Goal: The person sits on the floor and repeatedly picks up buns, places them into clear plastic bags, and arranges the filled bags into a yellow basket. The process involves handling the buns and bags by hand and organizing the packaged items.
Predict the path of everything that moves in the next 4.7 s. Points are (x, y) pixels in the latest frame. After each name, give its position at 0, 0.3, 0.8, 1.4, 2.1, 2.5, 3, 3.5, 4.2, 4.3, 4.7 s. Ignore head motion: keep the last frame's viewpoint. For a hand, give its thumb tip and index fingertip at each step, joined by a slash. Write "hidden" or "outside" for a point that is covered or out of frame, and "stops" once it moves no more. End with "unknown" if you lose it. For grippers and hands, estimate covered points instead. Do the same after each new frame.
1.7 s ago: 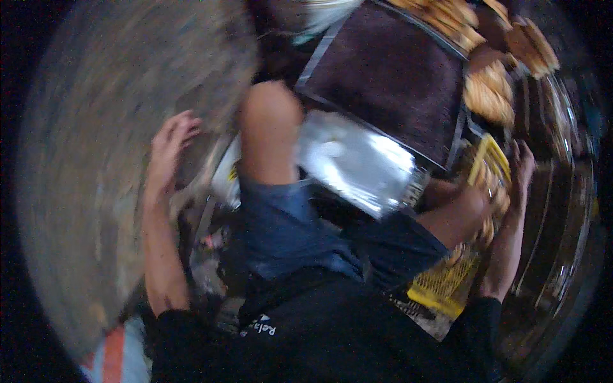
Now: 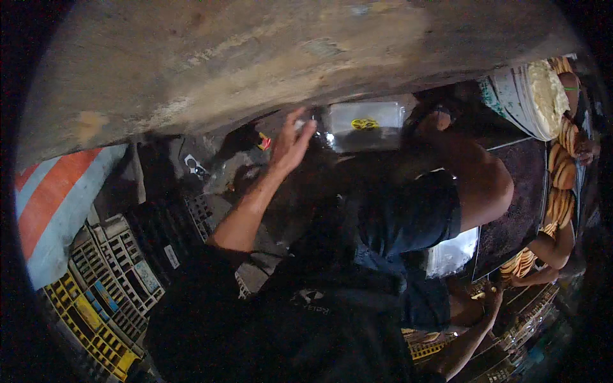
small dark cigarette pack: (305, 124) (491, 229) (493, 247) (377, 138) (388, 142) (348, 141) (362, 137) (377, 112) (379, 120) (379, 120) (378, 101)
left hand: (317, 126)/(306, 109) (485, 249)/(498, 200) (507, 229)/(505, 220) (367, 98)/(372, 100) (388, 120)/(383, 121) (358, 144)/(365, 136) (365, 114)/(366, 115) (375, 47)/(379, 54) (387, 84)/(391, 94) (385, 83)/(389, 92) (383, 77)/(386, 82)
right hand: (491, 281)/(491, 283) (490, 268)/(515, 243) (499, 251)/(502, 247) (421, 130)/(432, 123) (417, 132)/(426, 117) (364, 145)/(371, 129) (375, 116)/(395, 96) (396, 94)/(416, 83) (418, 110)/(445, 93) (419, 109)/(446, 92) (420, 92)/(440, 87)

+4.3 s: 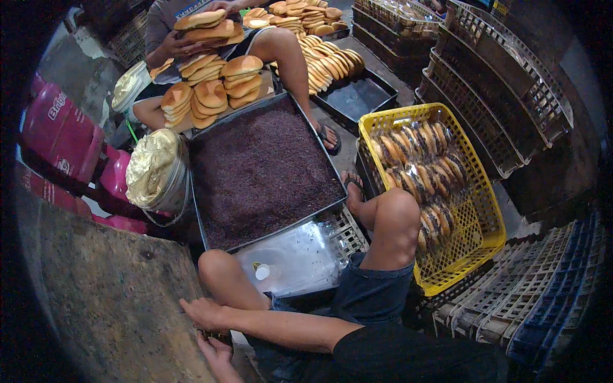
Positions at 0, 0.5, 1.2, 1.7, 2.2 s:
small dark cigarette pack: (219, 336) (208, 336) hidden hidden (203, 330)
left hand: (197, 329)/(204, 321) (195, 327)/(199, 322) (202, 335)/(175, 328) (213, 326)/(193, 318) (209, 326)/(191, 324)
right hand: (198, 320)/(182, 297) (188, 320)/(183, 295) (178, 309)/(183, 297) (189, 320)/(191, 310) (183, 321)/(197, 318)

